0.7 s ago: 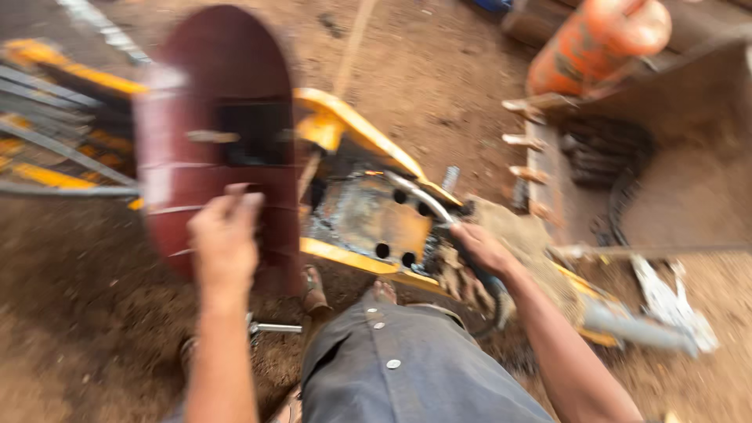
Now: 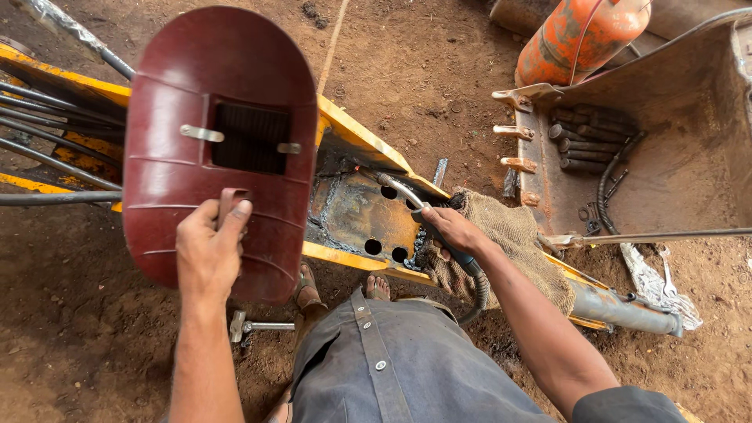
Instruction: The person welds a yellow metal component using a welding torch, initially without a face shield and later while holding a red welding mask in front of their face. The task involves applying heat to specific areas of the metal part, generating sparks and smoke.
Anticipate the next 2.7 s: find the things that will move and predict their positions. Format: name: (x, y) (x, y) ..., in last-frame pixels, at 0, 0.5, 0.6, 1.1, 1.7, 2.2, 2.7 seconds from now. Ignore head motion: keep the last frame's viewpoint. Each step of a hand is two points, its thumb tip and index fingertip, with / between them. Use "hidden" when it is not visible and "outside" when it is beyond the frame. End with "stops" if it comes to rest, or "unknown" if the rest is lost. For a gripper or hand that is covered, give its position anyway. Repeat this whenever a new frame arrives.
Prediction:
dark red welding mask: (221, 153) (332, 189) (341, 192) (340, 192) (231, 147) (255, 152) (330, 186)
left hand: (245, 204)/(245, 219) (323, 220)/(305, 227) (331, 223)/(310, 230) (330, 222)/(311, 230) (255, 191)/(255, 211) (271, 193)/(259, 221) (323, 218)/(309, 219)
right hand: (423, 206)/(423, 226) (425, 205)/(420, 220) (425, 207)/(424, 225) (429, 209)/(422, 217) (429, 205)/(429, 226) (417, 209)/(411, 219) (412, 208)/(405, 222)

